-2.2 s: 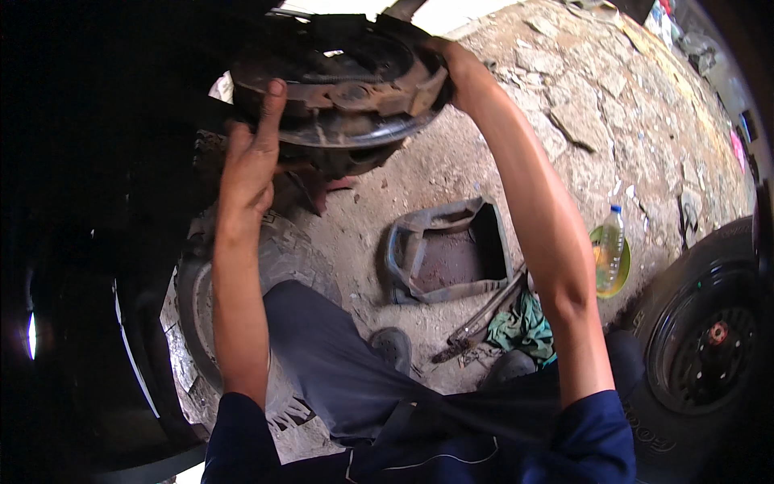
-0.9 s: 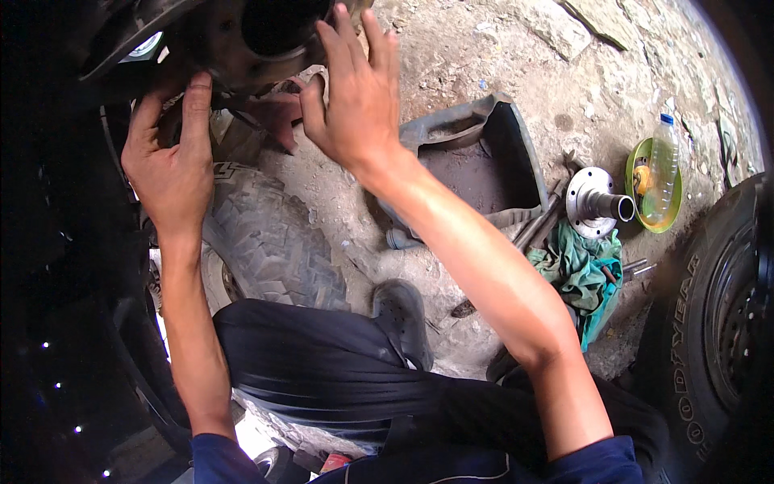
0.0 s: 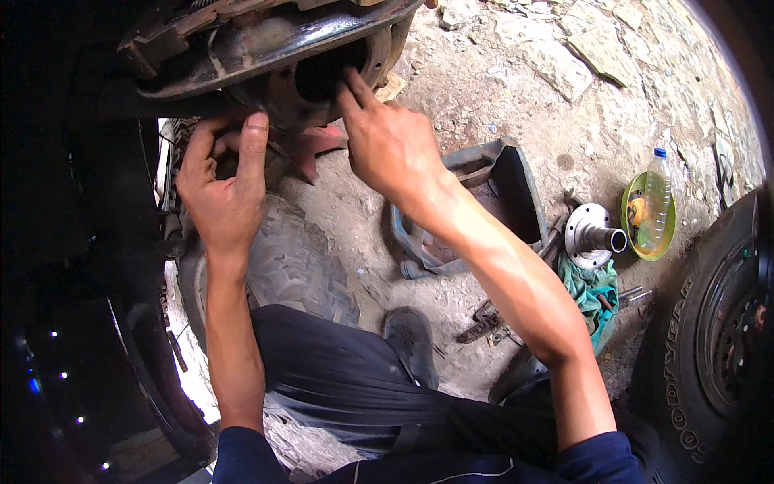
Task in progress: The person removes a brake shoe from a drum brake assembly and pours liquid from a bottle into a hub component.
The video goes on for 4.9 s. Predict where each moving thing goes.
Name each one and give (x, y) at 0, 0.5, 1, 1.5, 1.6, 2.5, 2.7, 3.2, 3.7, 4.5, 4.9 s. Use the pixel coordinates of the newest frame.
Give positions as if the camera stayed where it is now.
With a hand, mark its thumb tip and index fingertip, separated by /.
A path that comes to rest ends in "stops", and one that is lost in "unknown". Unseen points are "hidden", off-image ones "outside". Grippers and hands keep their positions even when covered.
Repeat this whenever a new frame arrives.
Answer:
left hand: (261, 118)/(251, 117) (244, 121)/(239, 115) (262, 132)/(242, 108) (343, 156)/(334, 140) (311, 153)/(309, 144) (273, 109)/(293, 125) (282, 107)/(300, 123) (264, 135)/(272, 166) (311, 149)/(318, 177) (360, 191)/(347, 192) (222, 141)/(247, 146)
right hand: (355, 134)/(352, 90) (340, 158)/(352, 90) (361, 167)/(372, 93) (365, 147)/(373, 95) (374, 127)/(387, 98) (359, 69)/(378, 59) (370, 99)/(381, 94) (351, 139)/(370, 81) (445, 126)/(450, 127) (652, 214)/(667, 220) (640, 204)/(669, 181)

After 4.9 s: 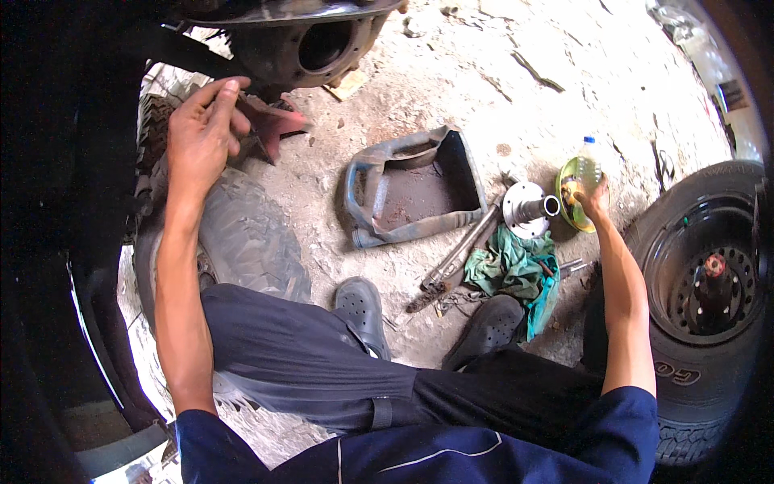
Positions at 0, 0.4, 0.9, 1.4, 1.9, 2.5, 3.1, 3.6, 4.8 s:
clear plastic bottle with blue cap: (585, 181) (558, 115) (421, 128) (399, 108) (419, 104) (423, 84) (413, 88) (406, 73) (452, 100)
left hand: (236, 78)/(248, 92) (247, 79)/(259, 111) (309, 115)/(319, 118) (326, 109)/(334, 89) (339, 104)/(351, 92) (289, 88)/(325, 80) (321, 88)/(358, 79) (308, 88)/(349, 76) (382, 57)/(413, 68)
right hand: (574, 189)/(602, 169) (553, 134)/(564, 95) (418, 146)/(440, 85) (390, 116)/(414, 65) (420, 111)/(430, 61) (404, 87)/(442, 41) (381, 71)/(411, 75) (392, 38)/(411, 67) (453, 114)/(444, 122)

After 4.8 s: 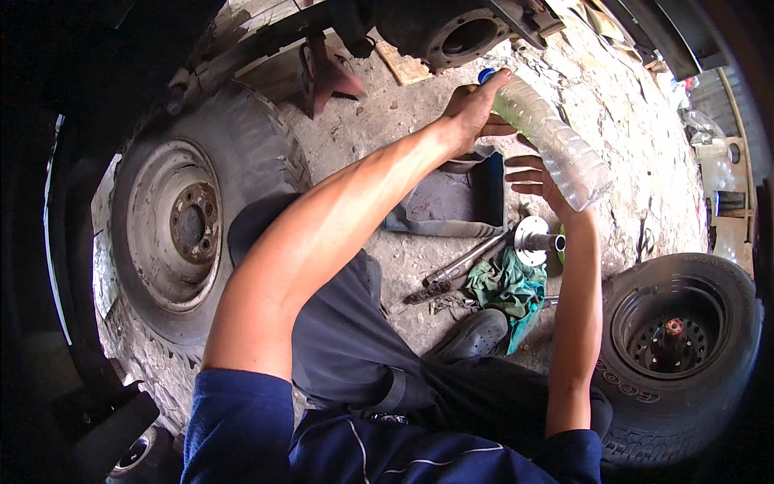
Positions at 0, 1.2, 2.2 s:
clear plastic bottle with blue cap: (548, 136) (573, 107) (589, 121)
left hand: (508, 75)/(514, 93) (427, 64)/(450, 76) (439, 55)/(470, 66)
right hand: (532, 143)/(513, 145) (555, 87)/(553, 90) (546, 87)/(564, 82)

